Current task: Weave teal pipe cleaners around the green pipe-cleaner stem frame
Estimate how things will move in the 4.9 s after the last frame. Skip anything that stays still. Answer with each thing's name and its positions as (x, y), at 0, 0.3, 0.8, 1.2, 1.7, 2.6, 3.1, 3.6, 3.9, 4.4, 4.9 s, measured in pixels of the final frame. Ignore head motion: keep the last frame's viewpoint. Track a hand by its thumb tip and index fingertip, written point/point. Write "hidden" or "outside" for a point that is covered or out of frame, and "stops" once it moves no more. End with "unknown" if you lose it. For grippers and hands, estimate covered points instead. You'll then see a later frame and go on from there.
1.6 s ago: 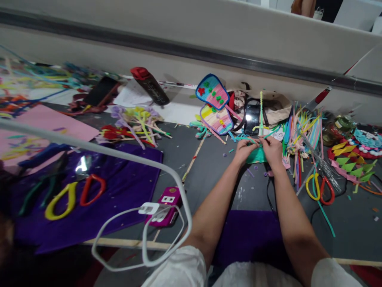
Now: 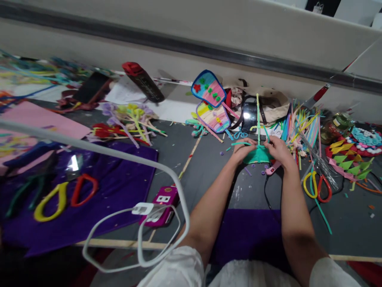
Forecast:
teal woven pipe-cleaner craft with green stem: (258, 155) (258, 152) (257, 146) (257, 141) (256, 143) (254, 144) (256, 147) (253, 145) (254, 144) (256, 143) (256, 141)
left hand: (256, 147)/(254, 147) (254, 144)/(251, 146) (252, 135)/(247, 138) (251, 131)/(243, 126) (254, 133)/(252, 132) (258, 134)/(254, 133) (261, 139)/(257, 136) (256, 135)/(251, 134) (255, 135)/(252, 133) (255, 135)/(250, 134) (251, 131)/(248, 131)
right hand: (266, 144)/(267, 147) (269, 143)/(269, 145) (268, 134)/(269, 135) (270, 130)/(269, 132) (264, 132)/(264, 131) (260, 133)/(259, 133) (264, 131)/(263, 136) (260, 135)/(259, 138) (266, 132)/(266, 136) (267, 132)/(269, 132) (269, 131)/(276, 133)

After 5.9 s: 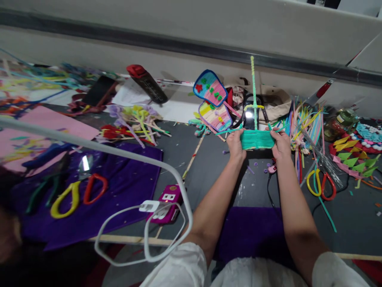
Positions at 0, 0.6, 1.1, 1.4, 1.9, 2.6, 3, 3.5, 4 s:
left hand: (243, 129)/(244, 131) (249, 129)/(245, 132) (248, 128)/(245, 131) (250, 127)/(245, 131) (250, 128)/(246, 130) (255, 131)/(249, 131) (253, 130)/(247, 132) (246, 125)/(248, 126) (253, 129)/(251, 126)

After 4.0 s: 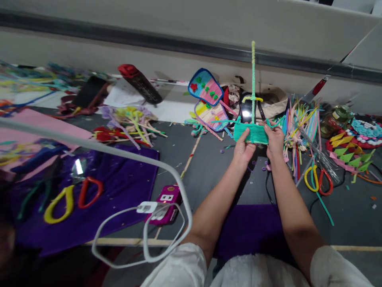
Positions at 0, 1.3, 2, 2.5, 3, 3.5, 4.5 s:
teal woven pipe-cleaner craft with green stem: (251, 133) (250, 135) (254, 136) (254, 138) stops
left hand: (250, 127)/(248, 124) (245, 126)/(243, 125) (252, 128)/(246, 125) (247, 124)/(244, 127) (248, 126)/(246, 130) (249, 127)/(248, 132) (244, 126)/(240, 131)
right hand: (264, 124)/(267, 122) (277, 123)/(281, 119) (261, 128)/(261, 133) (262, 130)/(263, 134) (263, 132)/(264, 135) (263, 133)/(263, 136) (269, 126)/(274, 136)

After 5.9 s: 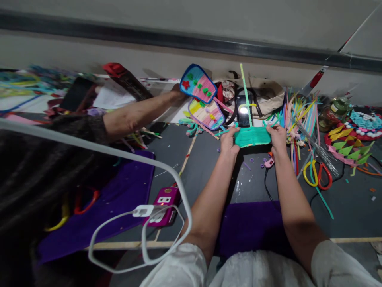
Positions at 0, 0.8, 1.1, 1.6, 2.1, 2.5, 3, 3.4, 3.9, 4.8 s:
teal woven pipe-cleaner craft with green stem: (252, 137) (247, 129) (247, 129) (247, 130) (248, 130) (248, 129) (247, 129) (248, 133) (249, 137) (238, 139)
left hand: (240, 128)/(236, 126) (245, 121)/(246, 115) (245, 121)/(245, 115) (244, 121)/(245, 115) (249, 123)/(248, 115) (251, 125)/(251, 118) (247, 124)/(247, 114) (244, 128)/(244, 118) (246, 131)/(246, 123) (239, 133)/(237, 128)
right hand: (266, 126)/(270, 127) (264, 122)/(270, 125) (268, 120)/(270, 124) (266, 122)/(269, 124) (266, 123)/(270, 125) (267, 122)/(268, 125) (264, 122)/(264, 124) (264, 126)/(265, 128) (262, 130)/(264, 132) (252, 134)/(254, 133)

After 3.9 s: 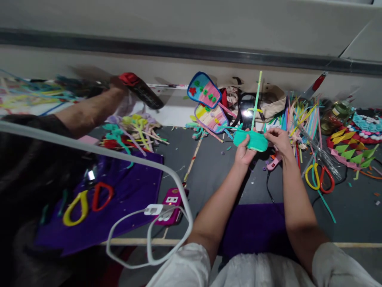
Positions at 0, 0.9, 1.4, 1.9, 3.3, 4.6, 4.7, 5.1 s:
teal woven pipe-cleaner craft with green stem: (251, 140) (241, 143) (242, 144) (239, 141) (236, 142) stops
left hand: (249, 134)/(248, 127) (242, 137)/(240, 132) (242, 138)/(241, 134) (244, 138)/(245, 134) stops
right hand: (264, 134)/(266, 136) (255, 137)/(256, 136) (254, 137)/(256, 133) (254, 137)/(256, 131) (255, 130)/(258, 134) (260, 130)/(265, 132) (261, 130)/(264, 132) (252, 135)/(253, 136)

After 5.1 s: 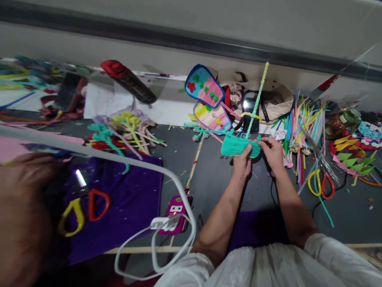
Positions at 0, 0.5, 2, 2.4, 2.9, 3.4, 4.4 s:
right hand: (259, 141)/(259, 141) (258, 143)/(258, 142) (264, 138)/(264, 141) (265, 138)/(266, 141) (263, 139)/(265, 145) (263, 139)/(264, 142) (260, 141)/(260, 133)

